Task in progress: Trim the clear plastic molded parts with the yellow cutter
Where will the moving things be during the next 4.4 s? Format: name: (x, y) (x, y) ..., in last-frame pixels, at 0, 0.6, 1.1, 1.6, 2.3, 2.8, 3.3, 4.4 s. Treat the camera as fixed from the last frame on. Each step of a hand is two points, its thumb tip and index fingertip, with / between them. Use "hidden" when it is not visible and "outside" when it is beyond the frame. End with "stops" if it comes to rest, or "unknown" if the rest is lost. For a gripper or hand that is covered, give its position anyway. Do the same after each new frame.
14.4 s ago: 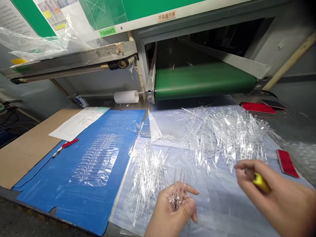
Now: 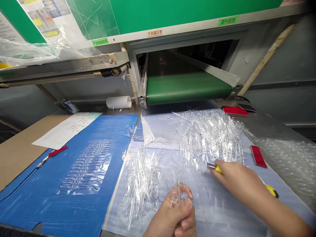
yellow cutter: (237, 177) (224, 224) (220, 197) (214, 198) (213, 199) (248, 193) (290, 218) (311, 211)
bunch of clear plastic parts: (177, 194) (170, 190) (173, 189) (180, 194) (179, 200) (165, 189) (194, 187) (220, 192)
left hand: (189, 198)/(190, 198) (188, 187)/(190, 184) (189, 187)/(190, 196) (194, 192)/(194, 199) (199, 202)/(201, 205) (183, 184)/(185, 191) (208, 184)/(207, 195) (247, 195)/(236, 205)
right hand: (216, 168)/(220, 174) (200, 205)/(218, 227) (200, 188)/(196, 191) (191, 180)/(198, 194) (193, 179)/(203, 195) (223, 211)/(218, 221) (272, 236)/outside (263, 188)/(273, 197)

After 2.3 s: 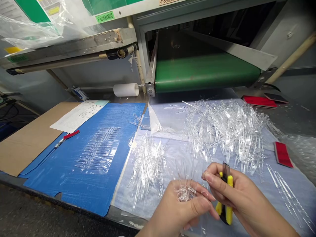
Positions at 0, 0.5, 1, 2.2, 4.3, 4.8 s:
yellow cutter: (226, 194) (275, 194) outside outside hidden hidden
bunch of clear plastic parts: (186, 190) (172, 178) (204, 179) (233, 188) (203, 195) (199, 198)
left hand: (210, 195)/(209, 198) (192, 175)/(192, 182) (221, 178)/(217, 188) (268, 194)/(251, 202) (233, 201)/(222, 213) (234, 208)/(223, 223)
right hand: (204, 171)/(213, 188) (239, 209)/(231, 217) outside (283, 188)/(294, 199) unknown

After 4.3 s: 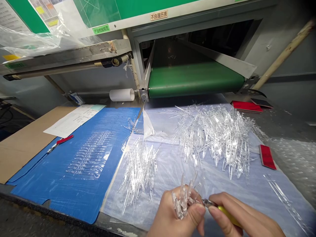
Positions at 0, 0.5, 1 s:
left hand: (209, 201)/(202, 215) (212, 209)/(205, 225) (215, 207)/(209, 206)

